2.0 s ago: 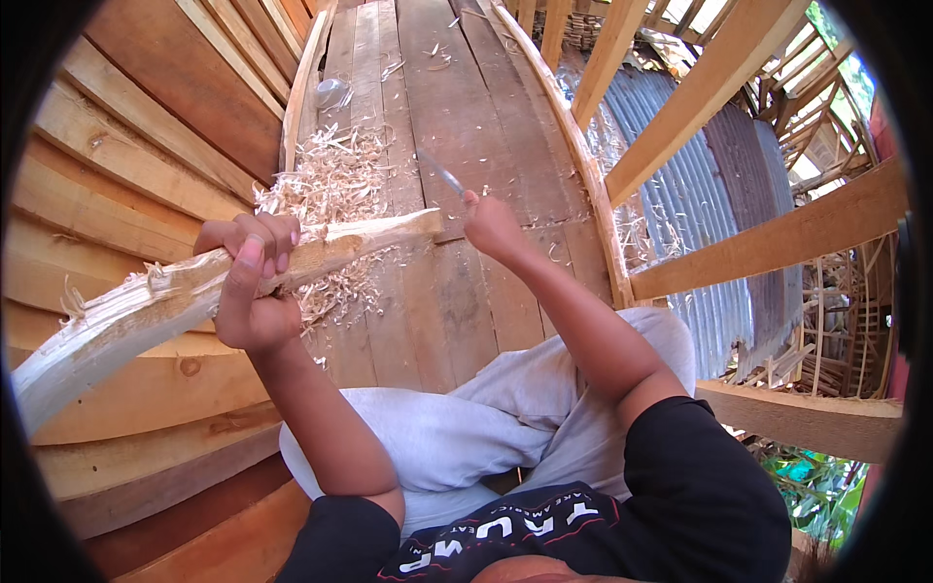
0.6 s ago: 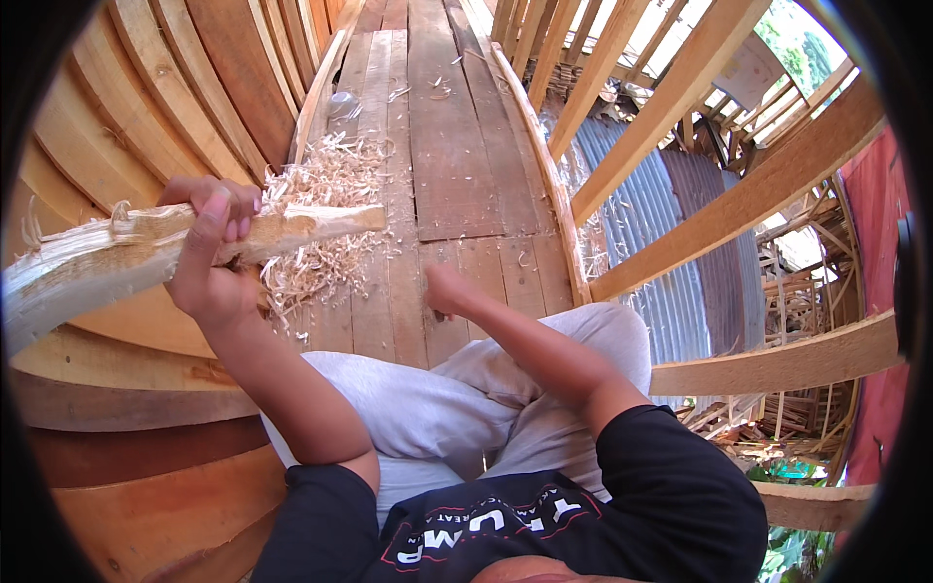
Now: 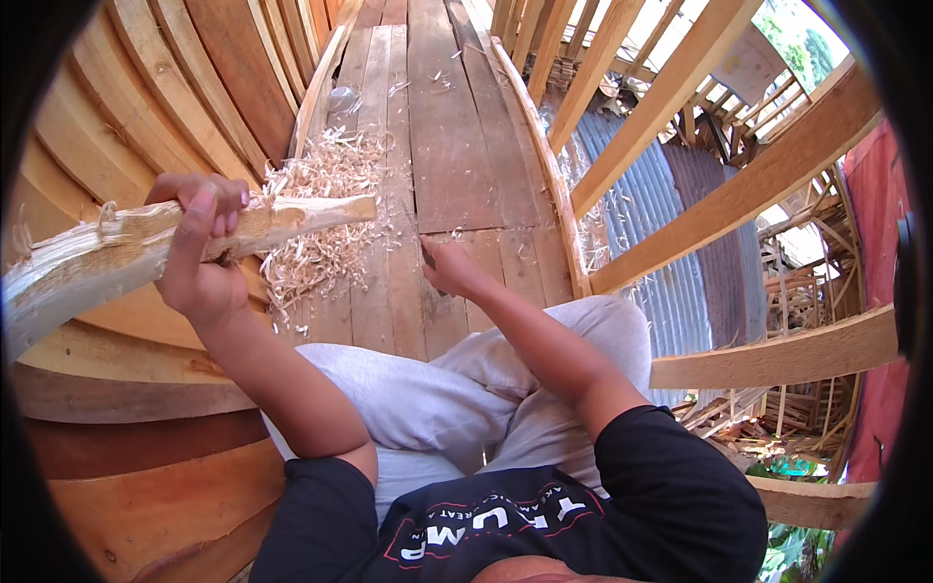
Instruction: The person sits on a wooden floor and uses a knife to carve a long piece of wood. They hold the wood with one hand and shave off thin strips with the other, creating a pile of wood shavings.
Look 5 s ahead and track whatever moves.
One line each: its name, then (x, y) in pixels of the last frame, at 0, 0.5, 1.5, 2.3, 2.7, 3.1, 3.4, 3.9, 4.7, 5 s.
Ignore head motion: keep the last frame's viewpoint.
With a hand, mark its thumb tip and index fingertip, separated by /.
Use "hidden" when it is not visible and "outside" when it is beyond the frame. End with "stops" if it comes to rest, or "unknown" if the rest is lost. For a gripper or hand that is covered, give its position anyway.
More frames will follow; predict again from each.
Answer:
long pale wooden stick: (160, 239) (165, 237) (122, 271) (177, 188) (232, 158) (242, 162) (248, 188) (269, 197) (340, 179) (349, 171)
carving knife: (426, 252) (409, 277) (463, 232) (470, 211) (472, 182) (414, 208) (406, 187) (405, 190) (501, 160) (514, 168)
left hand: (205, 192)/(198, 206) (209, 192)/(204, 205) (163, 223)/(158, 236) (247, 154)/(240, 164) (296, 137)/(289, 143) (312, 141)/(304, 147) (311, 145)/(310, 153) (353, 150)/(349, 161) (320, 153)/(312, 124) (355, 136)/(351, 121)
right hand: (444, 264)/(442, 255) (427, 294)/(433, 286) (464, 163)/(461, 161) (476, 225)/(479, 237) (467, 203)/(474, 211) (424, 218)/(430, 218) (417, 202)/(419, 218) (423, 199)/(420, 225) (483, 156)/(489, 179) (495, 162)/(499, 179)

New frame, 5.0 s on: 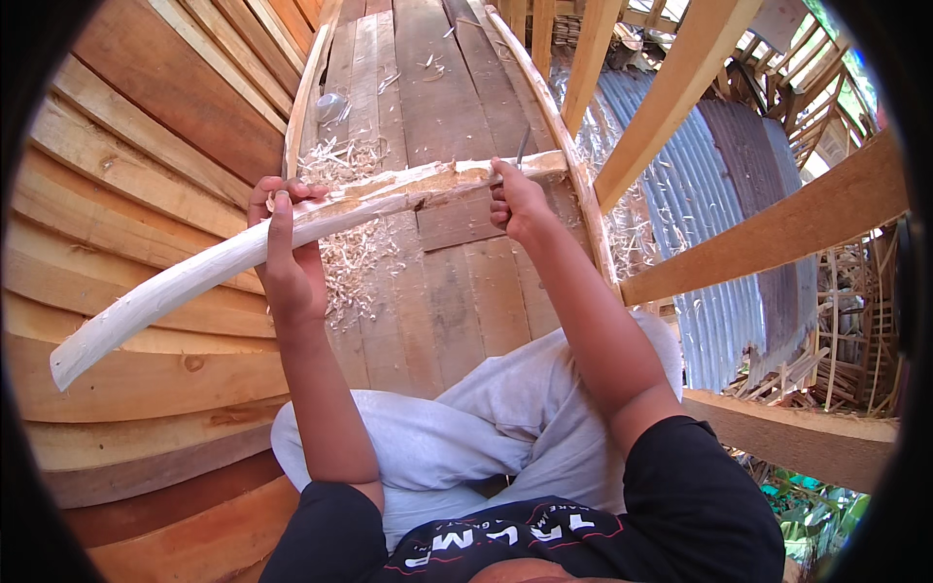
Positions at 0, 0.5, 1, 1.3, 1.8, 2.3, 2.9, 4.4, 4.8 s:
long pale wooden stick: (309, 220) (312, 238) (324, 244) (326, 244) (320, 245) (297, 238) (321, 246) (306, 246) (304, 247)
carving knife: (519, 163) (504, 174) (506, 177) (510, 178) (485, 180) (499, 192) (459, 195) (502, 176) (497, 179)
left hand: (283, 201)/(280, 178) (210, 247)/(231, 278) (233, 251)/(248, 274) (237, 255)/(247, 279) (234, 251)/(244, 278) (201, 249)/(234, 257) (223, 262)/(240, 295) (222, 254)/(238, 288) (222, 252)/(236, 286)
right hand: (494, 160)/(502, 180) (515, 175)/(523, 203) (524, 178)/(525, 201) (512, 181)/(514, 202) (506, 179)/(511, 204) (510, 207)/(521, 213) (497, 185)/(499, 214) (513, 181)/(519, 199) (490, 184)/(508, 212)

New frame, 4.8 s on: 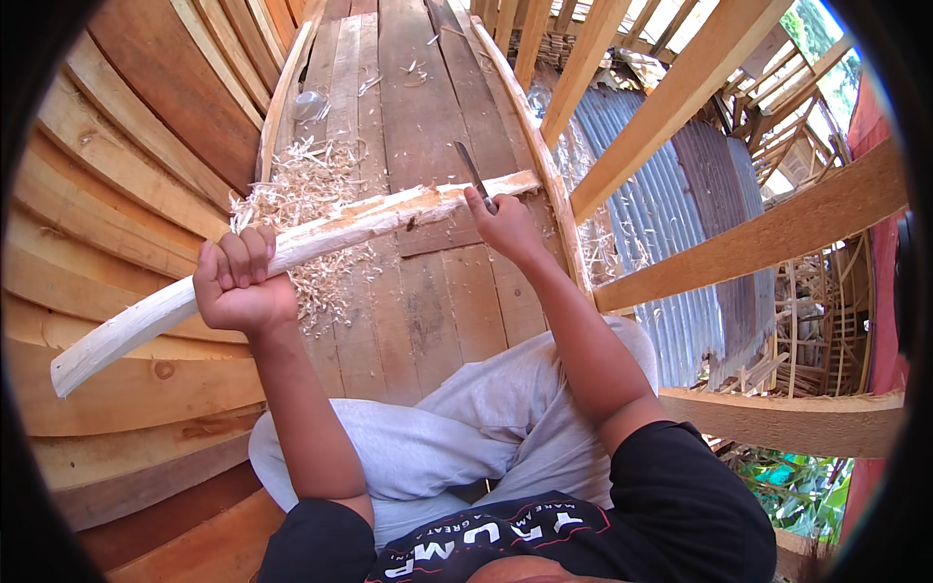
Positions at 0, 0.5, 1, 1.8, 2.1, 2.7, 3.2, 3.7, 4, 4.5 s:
carving knife: (480, 188) (466, 190) (546, 162) (438, 199) (447, 201) (471, 199) (465, 190) (471, 192) (503, 188) (450, 194)
left hand: (208, 246)/(221, 285) (207, 248)/(220, 286) (205, 248)/(220, 288) (210, 252)/(225, 289) (213, 255)/(226, 293) (213, 251)/(228, 289) (212, 245)/(226, 281) (212, 244)/(225, 280) (223, 267)/(235, 294) (224, 278)/(232, 299)
right hand: (475, 192)/(488, 220) (474, 190)/(482, 223) (522, 157)/(512, 179) (467, 196)/(469, 220) (478, 202)/(483, 225) (488, 198)/(494, 218) (489, 196)/(491, 219) (494, 189)/(498, 207) (512, 192)/(518, 206) (477, 191)/(485, 210)

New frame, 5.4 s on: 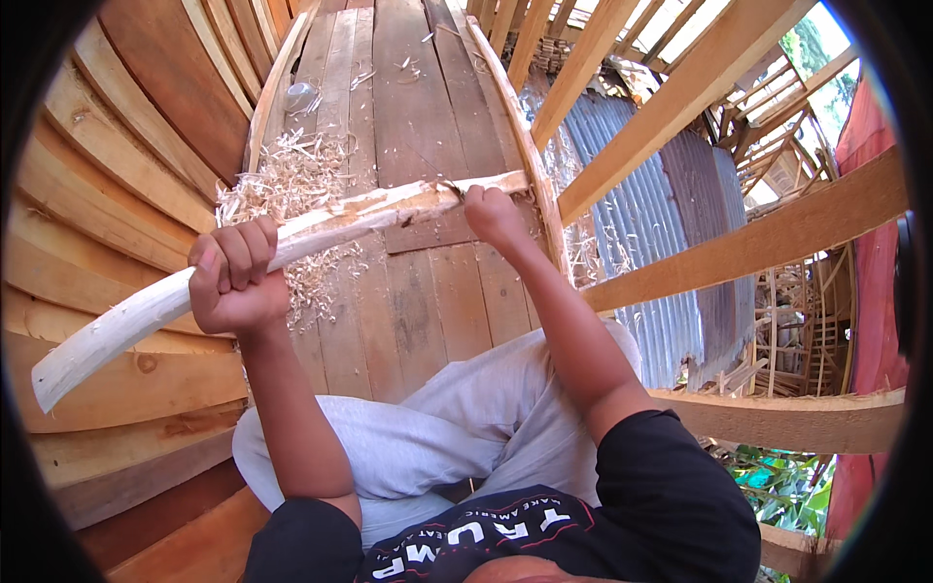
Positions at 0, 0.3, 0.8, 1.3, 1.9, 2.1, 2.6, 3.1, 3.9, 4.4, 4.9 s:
long pale wooden stick: (286, 240) (284, 242) (264, 245) (258, 248) (250, 250) (253, 248) (273, 241) (261, 244) (285, 237) (279, 241) (288, 238)
carving knife: (456, 191) (441, 191) (444, 190) (448, 192) (467, 191) (476, 189) (499, 189) (476, 191) (487, 186) (472, 191) (485, 187)
left hand: (211, 257)/(221, 287) (200, 246)/(215, 277) (214, 236)/(225, 266) (217, 233)/(227, 265) (208, 234)/(220, 272) (206, 233)/(218, 274) (204, 231)/(217, 269) (191, 239)/(204, 279) stops
right hand: (475, 184)/(478, 198) (466, 188)/(470, 206) (466, 190)/(472, 208) (471, 190)/(477, 208) (487, 189)/(493, 201) (490, 190)/(495, 203) (510, 188)/(515, 202) (490, 190)/(498, 200) (505, 186)/(509, 201) (490, 193)/(497, 206) (498, 189)/(499, 204)

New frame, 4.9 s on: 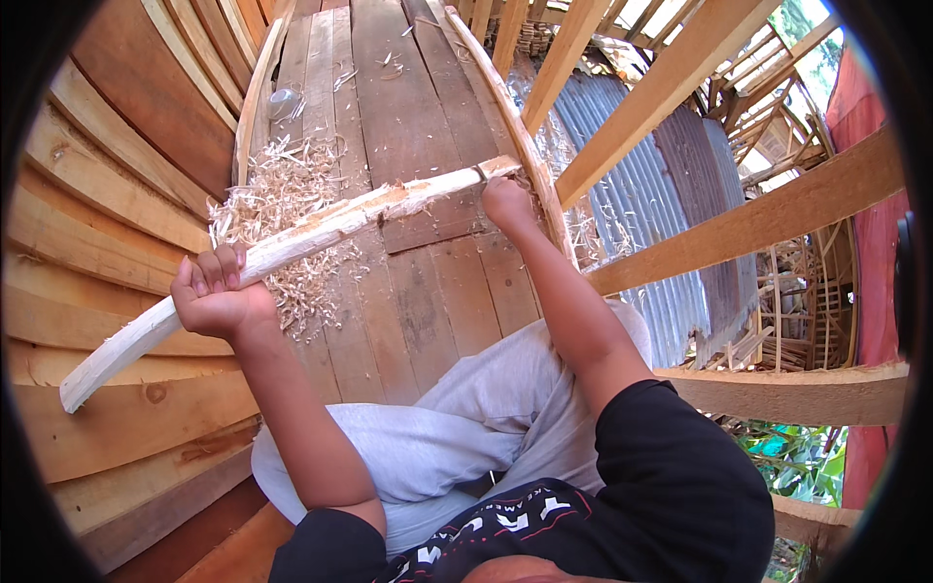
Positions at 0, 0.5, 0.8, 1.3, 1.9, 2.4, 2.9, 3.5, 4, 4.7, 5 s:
long pale wooden stick: (287, 246) (227, 304) (192, 293) (180, 280) (191, 302) (203, 290) (204, 293) stops
carving knife: (483, 175) (438, 191) (403, 194) (366, 221) (361, 228) (371, 222) (383, 222) (358, 235) (392, 216) (378, 226) (382, 228)
left hand: (184, 262)/(199, 293) (107, 334)/(137, 380) (94, 396)/(84, 317) (262, 227)/(248, 244) (258, 246)/(241, 256) (250, 246)/(235, 256) (253, 243)/(240, 253) (263, 240)/(246, 250) (242, 243)/(237, 254) stops
right hand: (496, 176)/(498, 191) (426, 210)/(455, 186) (414, 226)/(414, 201) (382, 241)/(399, 228) (395, 219)/(405, 245) (395, 221)/(401, 248) (406, 215)/(410, 240) (406, 226)/(410, 237) (409, 216)/(414, 234) (414, 222)/(416, 232) (406, 224)/(413, 237)

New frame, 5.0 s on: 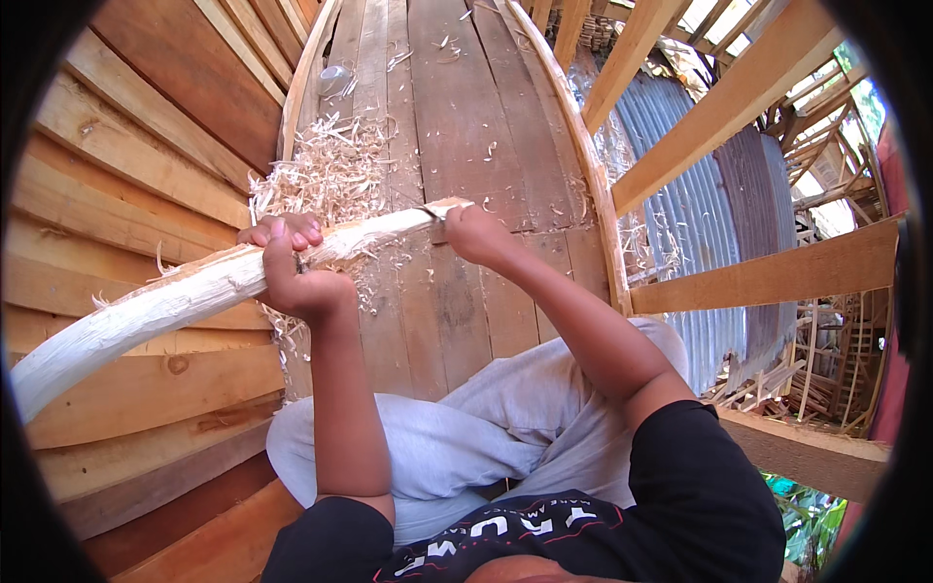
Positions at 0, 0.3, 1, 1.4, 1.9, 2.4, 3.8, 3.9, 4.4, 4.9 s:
long pale wooden stick: (226, 277) (230, 270) (177, 277) (171, 273) (141, 293) (119, 330) (133, 314) (131, 313) (118, 330) (122, 316)
carving knife: (430, 213) (445, 208) (475, 179) (483, 177) (529, 213) (526, 203) (494, 228) stops
left hand: (275, 221)/(263, 234) (289, 219)/(279, 235) (224, 227)/(221, 249) (222, 228)/(213, 241) (183, 248)/(173, 262) (155, 288)/(145, 298) (173, 274)/(160, 283) (172, 274)/(159, 282) (156, 288)/(147, 298) (164, 276)/(156, 288)
right hand: (455, 212)/(461, 226) (472, 214)/(475, 224) (493, 185)/(486, 175) (505, 183)/(496, 172) (529, 242)/(534, 236) (520, 210)/(528, 209) (581, 194)/(580, 198) (582, 192)/(580, 195) (505, 153)/(506, 137) (559, 201)/(560, 184)

